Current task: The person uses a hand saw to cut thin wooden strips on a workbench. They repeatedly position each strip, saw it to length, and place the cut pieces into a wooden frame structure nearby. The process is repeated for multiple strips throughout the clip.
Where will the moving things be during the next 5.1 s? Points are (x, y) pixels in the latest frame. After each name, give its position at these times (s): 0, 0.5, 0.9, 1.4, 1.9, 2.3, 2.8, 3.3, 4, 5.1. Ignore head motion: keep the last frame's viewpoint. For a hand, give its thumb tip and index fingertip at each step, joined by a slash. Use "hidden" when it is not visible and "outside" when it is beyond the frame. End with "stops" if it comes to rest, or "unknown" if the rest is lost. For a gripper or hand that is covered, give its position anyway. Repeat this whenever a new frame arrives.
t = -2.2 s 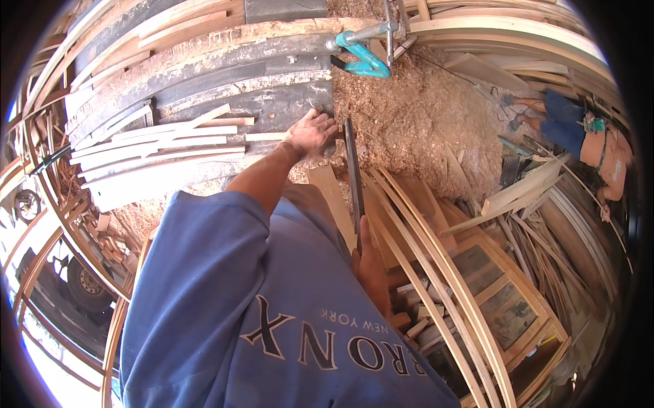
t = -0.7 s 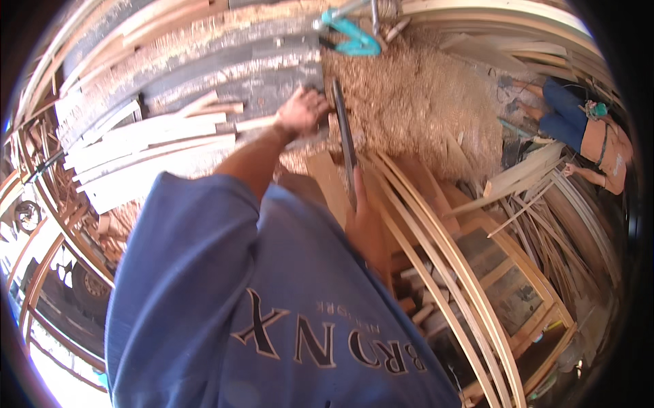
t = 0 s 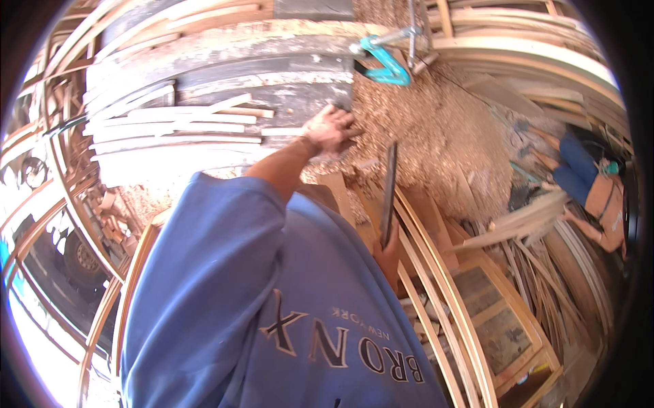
dark hand saw: (389, 194) (362, 152) (316, 93) (312, 106) stops
short pale wooden strip: (294, 132) (269, 149) (188, 211) (160, 122) (206, 24) (204, 7) stops
short whitish wooden strip: (138, 102) (138, 102) (138, 102) (138, 102) (138, 102) (138, 102) (158, 102) (175, 67) (229, 23) (214, 14)
short light tan wooden strip: (215, 109) (215, 109) (215, 109) (215, 109) (215, 109) (215, 109) (215, 109) (215, 109) (215, 109) (199, 121)
left hand: (351, 145)/(364, 131) (328, 155)/(345, 150) (145, 168)/(152, 164) (130, 116)/(136, 119) (173, 22)/(175, 29) (145, 44)/(150, 43) (139, 115)/(137, 106) (131, 100)/(130, 98) (134, 103)/(136, 102) (151, 186)/(155, 180)
right hand: (379, 244)/(394, 224) (372, 200)/(383, 183) (353, 138)/(352, 111) (207, 118)/(217, 97) (262, 2)/outside (250, 10)/outside (185, 96)/(190, 88) (228, 51)/(227, 50) (280, 2)/outside (229, 123)/(222, 101)

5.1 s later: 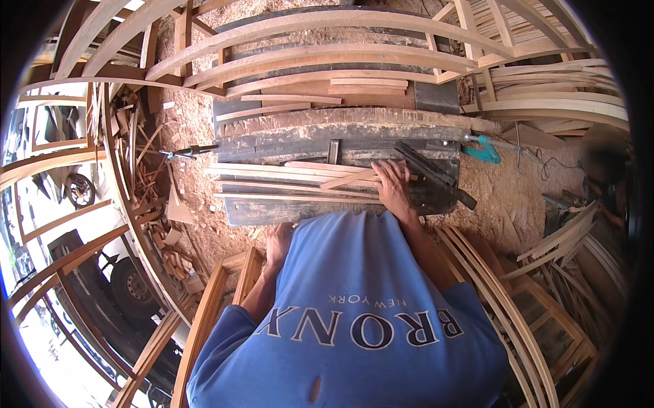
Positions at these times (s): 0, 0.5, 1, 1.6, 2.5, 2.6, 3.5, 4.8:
short light tan wooden strip: (353, 178) (381, 177) (366, 166) (345, 152) stops
longer brown wooden strip: (337, 168) (344, 169) (355, 146) stops
left hand: (290, 229)/(291, 225) (295, 234)/(293, 230) (285, 221)/(283, 218) (172, 101)/(185, 70) outside unknown
right hand: (376, 183)/(373, 165) (356, 177)/(352, 165) (356, 152)/(353, 146) (350, 195)/(349, 192) unknown

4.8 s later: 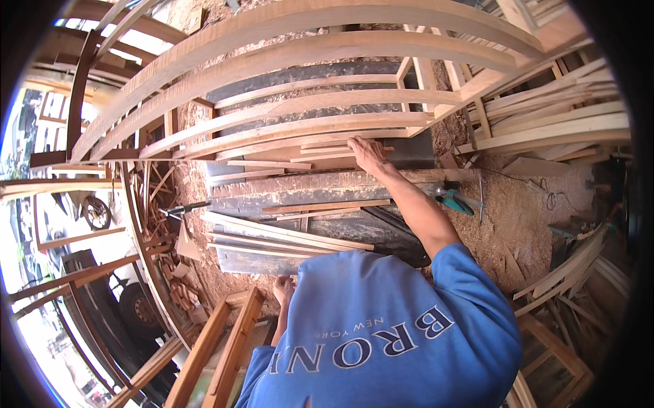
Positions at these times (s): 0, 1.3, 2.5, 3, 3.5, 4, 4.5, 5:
short whitish wooden strip: (332, 156) (473, 104) (423, 168) (356, 208) (277, 166) (250, 166) stops
short light tan wooden strip: (318, 213) (318, 213) (318, 213) (318, 213) (318, 213) (318, 213) (318, 213) (303, 223)
left hand: (287, 279)/(289, 277) (281, 255)/(282, 256) (288, 248)/(289, 252) (290, 263)/(293, 266) (288, 270)/(293, 272) (260, 281)/(268, 285) (221, 229)/(227, 228) (235, 243)/(240, 240)
right hand: (357, 147)/(351, 140) (474, 138)/(474, 112) (413, 200)/(424, 188) (378, 228)/(380, 214) (318, 169)/(307, 159) (297, 158)/(291, 150) (353, 226)/(352, 210) (330, 227)/(328, 224)

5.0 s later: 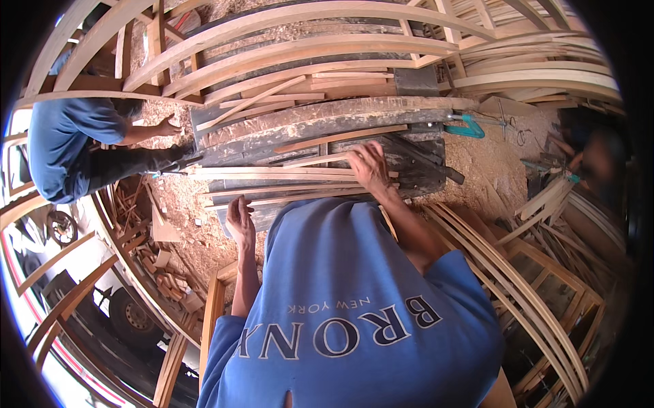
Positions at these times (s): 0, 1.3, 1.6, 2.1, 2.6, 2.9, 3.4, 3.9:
short whitish wooden strip: (251, 102) (251, 96) (254, 100) (241, 105) (298, 97) outside (243, 104) (238, 106)
short light tan wooden strip: (319, 159) (302, 186) stops
left hand: (243, 197)/(245, 194) (268, 201)/(264, 196) (252, 211)/(250, 208) (255, 207)/(256, 205) (254, 197)/(257, 194) (258, 194)/(259, 190) (258, 222)/(260, 218) (253, 217)/(255, 214)
right hand: (352, 158)/(351, 155) (287, 87)/(286, 84) (281, 95)/(276, 90) (263, 101)/(254, 92) (334, 118)/(337, 97) (412, 68)/(406, 39) (272, 102)/(270, 95) (265, 111)/(263, 100)

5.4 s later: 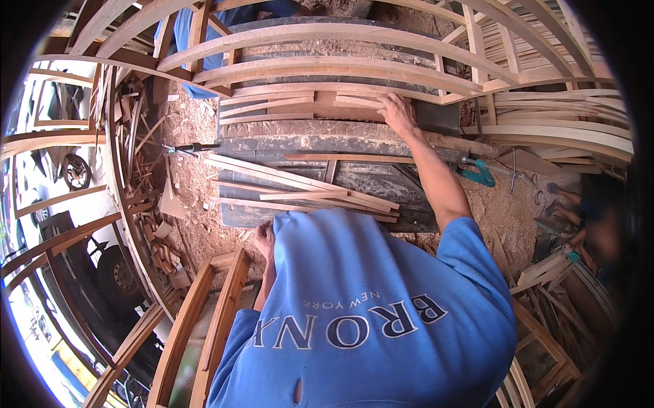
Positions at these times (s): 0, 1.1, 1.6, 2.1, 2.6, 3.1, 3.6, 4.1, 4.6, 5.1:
short light tan wooden strip: (304, 195) (328, 175) (312, 179) (366, 109) (368, 105) (370, 105) (356, 112) (309, 172) (309, 192) (279, 201)
left hand: (267, 227)/(269, 223) (251, 191)/(247, 184) (272, 176)/(258, 167) (318, 98)/(314, 97) (322, 102)/(322, 98) (346, 141)/(349, 135) (348, 141)/(337, 128) (301, 152)/(310, 147) (302, 171)/(314, 162) (270, 180)/(278, 172)
right hand: (381, 108)/(380, 100) (369, 189)/(371, 179) (354, 191)/(355, 180) (405, 124)/(407, 119) (405, 118)/(407, 107) (406, 117)/(409, 107) (394, 134)/(396, 131) (348, 219)/(341, 205) (337, 237)/(336, 220) (327, 252)/(326, 235)

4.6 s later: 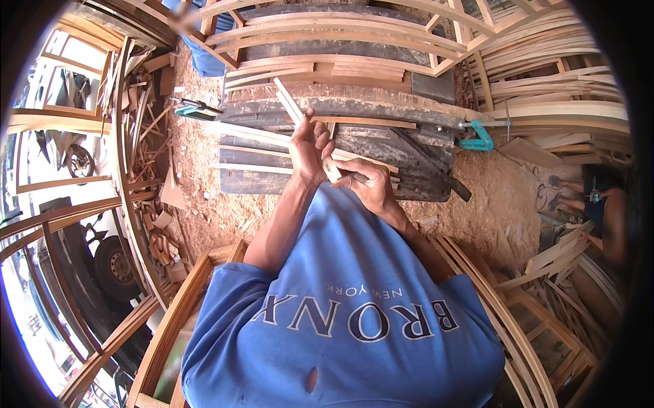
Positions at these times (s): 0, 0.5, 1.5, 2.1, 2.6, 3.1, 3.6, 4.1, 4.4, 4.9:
short light tan wooden strip: (307, 131) (279, 143) (262, 148) (236, 141) (218, 161) (227, 161) (229, 157) (232, 161) (248, 158) (274, 155)
dark pencil: hidden hidden hidden hidden (325, 126) (264, 176) (273, 175) (299, 140) (311, 138) (321, 134)
left hand: (300, 116)/(312, 109) (269, 124)/(277, 119) (268, 157)/(274, 155) (236, 146)/(227, 135) (192, 163)/(194, 168) (201, 165)/(204, 167) (199, 159)/(206, 161) (203, 162)/(210, 163) (228, 153)/(225, 154) (251, 146)/(253, 145)
right hand: (335, 181)/(333, 160) (325, 203)/(323, 185) (264, 137)/(264, 132) (318, 132)/(317, 130) (308, 130)/(311, 123) (255, 166)/(245, 161) (263, 161)/(256, 157) (287, 132)/(284, 123) (324, 142)/(325, 141) (333, 139)/(332, 136)

